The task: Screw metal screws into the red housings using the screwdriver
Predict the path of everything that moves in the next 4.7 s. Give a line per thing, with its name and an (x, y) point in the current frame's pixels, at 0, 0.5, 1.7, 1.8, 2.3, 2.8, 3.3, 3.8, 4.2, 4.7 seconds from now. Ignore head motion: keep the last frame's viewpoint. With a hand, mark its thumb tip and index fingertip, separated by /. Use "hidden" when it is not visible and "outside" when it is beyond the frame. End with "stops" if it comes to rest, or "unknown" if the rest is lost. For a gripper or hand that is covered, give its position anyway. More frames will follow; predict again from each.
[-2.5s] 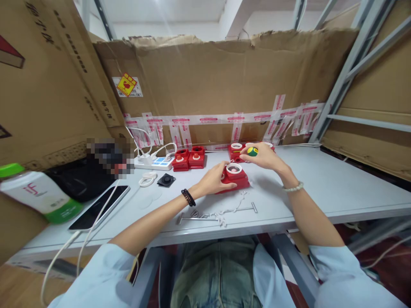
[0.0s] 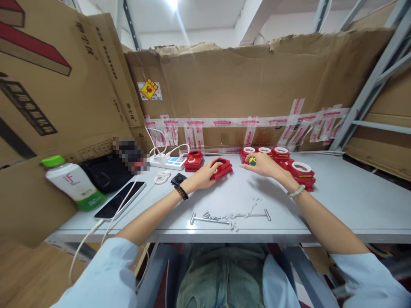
green and yellow screwdriver: (252, 161) (249, 169) (258, 160) (258, 159) (258, 160) (255, 164) stops
red housing cover: (221, 167) (229, 182) (237, 160) stops
red housing base: (222, 173) (231, 190) (227, 189) stops
white plastic ring: (161, 178) (161, 178) hidden hidden (188, 153) (226, 159) stops
left hand: (215, 179)/(225, 165) (229, 195)/(230, 184) (172, 173)/(170, 167) (170, 174)/(169, 166) (194, 155)/(192, 144) (232, 167)/(234, 148) (227, 163)/(234, 147) (230, 164)/(231, 147) stops
right hand: (244, 166)/(247, 163) (237, 172)/(237, 168) (238, 162)/(245, 147) (237, 163)/(244, 147) (238, 165)/(243, 146) (235, 175)/(241, 147) (235, 171)/(242, 145) (234, 175)/(241, 147) stops

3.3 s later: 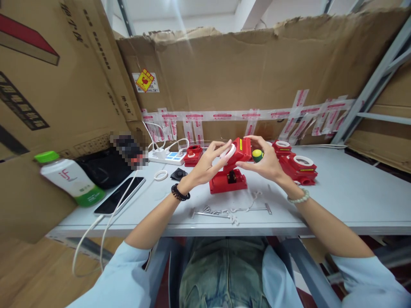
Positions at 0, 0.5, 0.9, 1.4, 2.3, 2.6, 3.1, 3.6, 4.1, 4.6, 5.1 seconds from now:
red housing cover: (239, 153) (238, 154) (238, 155) (238, 155) (242, 161) (241, 162) (236, 159) (237, 154) stops
white plastic ring: (228, 153) (228, 152) (227, 152) (227, 153) (232, 154) (231, 157) (211, 199) (211, 199) (209, 202) (232, 149) (229, 151)
left hand: (228, 158)/(234, 141) (230, 159)/(232, 141) (230, 161)/(233, 141) (231, 159)/(231, 143) (233, 168)/(235, 138) (232, 168)/(238, 145) (229, 155)/(229, 148) (218, 157)/(216, 158) (212, 211)/(207, 197) (233, 155)/(233, 141) (230, 159)/(232, 142)
right hand: (236, 166)/(243, 139) (235, 170)/(242, 140) (236, 171)/(241, 141) (235, 172)/(242, 139) (242, 158)/(240, 142) (241, 161)/(239, 144) (235, 162)/(240, 142) (234, 160)/(245, 137) (235, 160)/(245, 137) (237, 165)/(244, 136) (236, 170)/(244, 137)

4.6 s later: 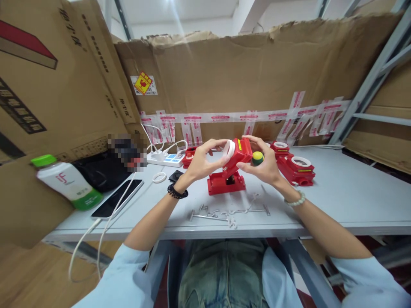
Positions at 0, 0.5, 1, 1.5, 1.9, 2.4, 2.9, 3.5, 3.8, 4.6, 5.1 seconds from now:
white plastic ring: (229, 151) (226, 153) (224, 153) (223, 154) (221, 154) (221, 153) (219, 153) (218, 156) (220, 154) stops
left hand: (231, 157)/(231, 142) (228, 160)/(229, 143) (228, 162)/(230, 143) (230, 158)/(232, 140) (227, 159)/(229, 139) (230, 157)/(229, 141) (230, 155)/(227, 145) (229, 167)/(235, 143) (229, 161)/(231, 140) (229, 162)/(231, 142) (229, 166)/(232, 139)
right hand: (235, 167)/(242, 138) (233, 171)/(241, 138) (234, 172)/(241, 138) (233, 173)/(240, 139) (233, 172)/(241, 138) (232, 173)/(242, 138) (232, 175)/(242, 138) (235, 172)/(241, 137) (234, 173)/(240, 137) (233, 174)/(239, 139) (237, 166)/(240, 139)

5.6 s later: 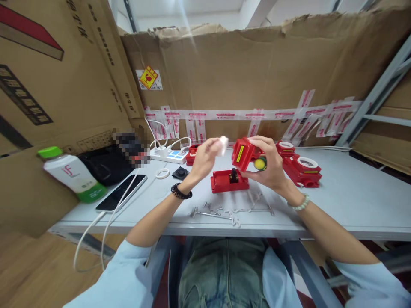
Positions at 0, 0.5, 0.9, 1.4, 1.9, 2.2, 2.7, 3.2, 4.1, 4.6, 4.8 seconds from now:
white plastic ring: (222, 145) (232, 150) (232, 151) (232, 151) (232, 151) (233, 151) (232, 151) (232, 150) (230, 154) stops
left hand: (221, 140)/(224, 144) (235, 156)/(232, 141) (234, 156)/(231, 142) (236, 157)/(232, 142) (235, 158)/(233, 142) (234, 162)/(236, 139) (234, 158)/(234, 140) (236, 157)/(233, 141) (234, 149)/(227, 150) (236, 154)/(228, 146) (235, 151)/(226, 151)
right hand: (240, 167)/(249, 142) (238, 171)/(250, 137) (237, 173)/(250, 137) (237, 173)/(249, 138) (236, 174)/(249, 137) (237, 172)/(250, 137) (237, 173)/(250, 138) (237, 174)/(251, 137) (233, 175)/(251, 142) stops

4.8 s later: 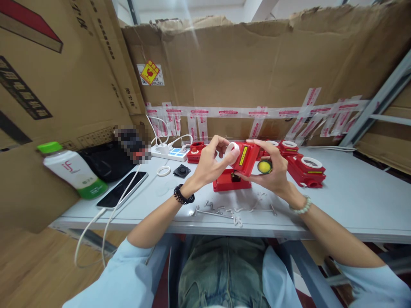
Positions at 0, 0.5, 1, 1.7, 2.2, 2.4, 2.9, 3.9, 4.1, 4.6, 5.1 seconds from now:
green and yellow screwdriver: (265, 167) (265, 165) (270, 160) (266, 159) (271, 171) (269, 171) (266, 166) (263, 167) (261, 168) stops
red housing cover: (246, 158) (247, 157) (250, 154) (247, 156) (257, 170) (252, 167) (251, 166) (243, 157) (241, 159) stops
white plastic ring: (232, 153) (233, 152) (239, 150) (236, 152) (242, 160) (242, 157) (240, 156) (227, 152) stops
left hand: (239, 150)/(229, 150) (239, 152)/(233, 146) (239, 162)/(244, 137) (240, 157)/(241, 141) (242, 173)/(256, 153) (243, 168)/(248, 138) (242, 165)/(246, 143) (229, 144)/(227, 147) (231, 144)/(227, 149) stops
right hand: (237, 176)/(254, 142) (237, 174)/(255, 140) (242, 169)/(255, 135) (242, 169)/(249, 138) (258, 147)/(255, 163) (256, 149)/(251, 155) (253, 152)/(247, 150) (239, 172)/(252, 142) (237, 175)/(249, 146) stops

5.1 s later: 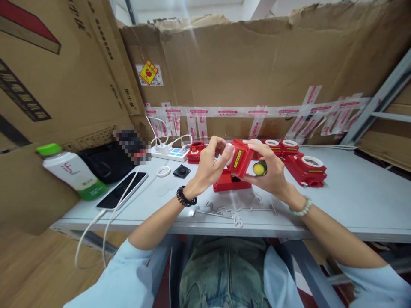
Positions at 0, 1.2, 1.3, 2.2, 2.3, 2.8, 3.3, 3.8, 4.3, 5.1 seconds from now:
green and yellow screwdriver: (259, 169) (265, 161) (265, 160) (263, 161) (263, 161) (263, 162) (266, 160) (268, 160) (268, 159) hidden
red housing cover: (240, 159) (245, 157) (245, 156) (243, 156) (243, 157) (241, 157) (246, 168) (249, 166) (246, 162) hidden
white plastic ring: (228, 155) (234, 151) (234, 150) (232, 151) (232, 151) (231, 153) (236, 159) (238, 156) (238, 154) (256, 166)
left hand: (232, 145)/(227, 150) (237, 157)/(239, 139) (238, 161)/(241, 136) (235, 152)/(230, 133) (235, 157)/(231, 133) (236, 158)/(232, 133) (239, 162)/(240, 143) (240, 162)/(241, 142) (238, 162)/(242, 143) (253, 177)/(271, 163)
right hand: (235, 175)/(248, 146) (240, 171)/(250, 141) (239, 170)/(250, 141) (237, 172)/(248, 140) (237, 171)/(249, 140) (236, 174)/(247, 141) (250, 160)/(246, 146) (252, 154)/(247, 144) (246, 160)/(249, 140) unknown

